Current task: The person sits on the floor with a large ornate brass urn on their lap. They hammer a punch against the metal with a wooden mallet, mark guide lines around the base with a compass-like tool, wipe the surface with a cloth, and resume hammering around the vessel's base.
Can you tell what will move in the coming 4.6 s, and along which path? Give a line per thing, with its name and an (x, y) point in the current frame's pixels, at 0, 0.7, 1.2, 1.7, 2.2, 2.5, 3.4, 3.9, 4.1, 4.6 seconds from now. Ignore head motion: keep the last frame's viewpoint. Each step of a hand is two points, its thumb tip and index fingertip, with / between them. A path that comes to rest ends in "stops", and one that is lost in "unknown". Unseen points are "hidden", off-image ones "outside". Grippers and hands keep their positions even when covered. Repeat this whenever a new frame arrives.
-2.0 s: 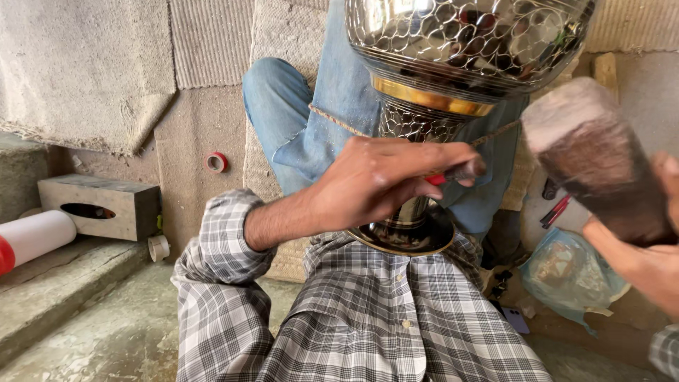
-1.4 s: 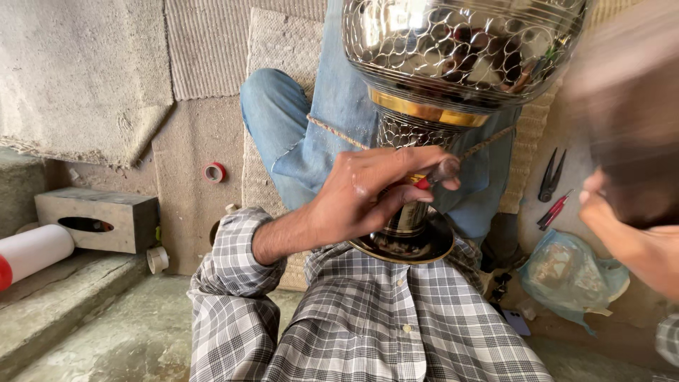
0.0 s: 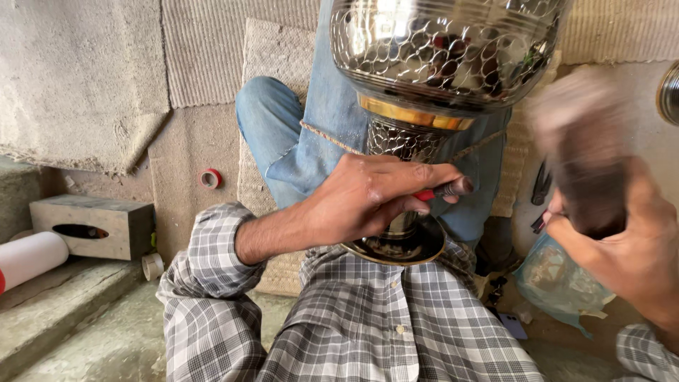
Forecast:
dark wooden mallet: (586, 157) (607, 215) (534, 184) (530, 130) (503, 170) (498, 161) (542, 130) (544, 165) (591, 175) (510, 226)
metal punch with red tape: (440, 191) (447, 208) (407, 173) (399, 178) (391, 191) (390, 184) (405, 181) (439, 183) (452, 194) (459, 216)
left hand: (426, 209)/(455, 174) (408, 214)/(470, 190) (411, 191)/(418, 154) (402, 193)/(396, 169) (400, 199)/(375, 179) (401, 196)/(374, 176) (410, 198)/(399, 178) (425, 201)/(445, 168) (434, 208)/(469, 178) (434, 227)/(487, 211)
right hand: (550, 217)/(590, 152) (543, 237)/(575, 216) (542, 217)/(578, 176) (573, 195)/(558, 127) (597, 205)/(537, 144) (598, 181)/(537, 144) (589, 185)/(575, 139) (549, 219)/(555, 159) (529, 234)/(558, 193) (501, 250)/(527, 233)

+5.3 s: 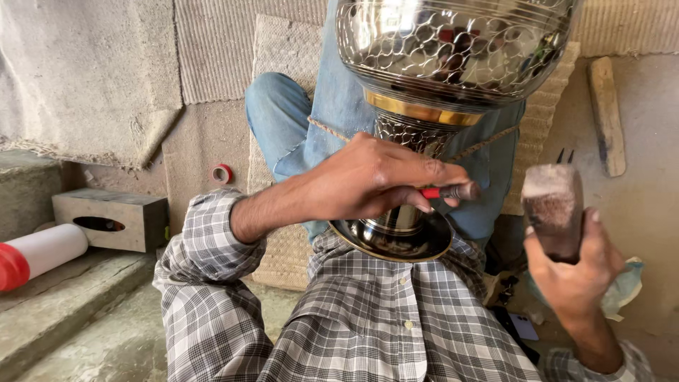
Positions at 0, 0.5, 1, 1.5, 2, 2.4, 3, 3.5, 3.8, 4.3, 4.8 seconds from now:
dark wooden mallet: (554, 212) (637, 211) (548, 146) (481, 142) (462, 127) (467, 139) (551, 131) (549, 133) (629, 138) (577, 215) (614, 292)
metal punch with red tape: (446, 192) (447, 198) (413, 173) (385, 178) (363, 183) (356, 171) (399, 173) (422, 178) (434, 185) (462, 208) (463, 236)
left hand: (427, 199)/(468, 173) (412, 200)/(460, 179) (407, 193)/(419, 146) (396, 189)/(383, 158) (387, 197)/(361, 170) (383, 192)/(358, 165) (408, 195)/(395, 158) (418, 198)/(421, 164) (428, 205)/(442, 164) (448, 222)/(486, 198) (440, 240)/(493, 233)
right hand: (539, 233)/(598, 216) (567, 226)/(574, 211) (602, 201)/(599, 172) (584, 156)/(499, 91) (604, 165)/(490, 126) (592, 169)/(499, 114) (566, 200)/(604, 132) (579, 205)/(575, 132) (578, 215)/(596, 182) (536, 241)/(568, 213) (535, 257)/(581, 251)

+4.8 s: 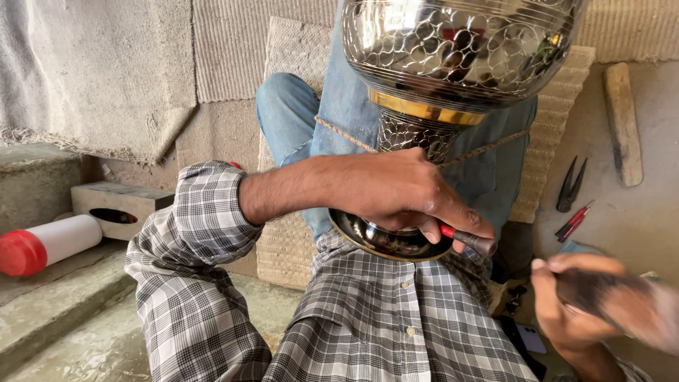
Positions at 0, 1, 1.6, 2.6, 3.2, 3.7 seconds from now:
dark wooden mallet: (621, 302) (652, 237) (560, 130) (509, 223) (516, 210) (520, 223)
metal punch with red tape: (464, 238) (444, 195) (402, 183) (328, 144) (321, 194) (328, 177)
left hand: (440, 241)/(494, 235) (430, 209)/(460, 176) (403, 198)/(391, 178) (347, 149)/(318, 129) (344, 196)/(309, 174) (348, 182)/(316, 159)
right hand: (540, 263)/(587, 259) (581, 239)/(597, 224) (591, 198)/(597, 143) (439, 275)/(452, 231) (464, 251)/(476, 204) (456, 264)/(470, 222)

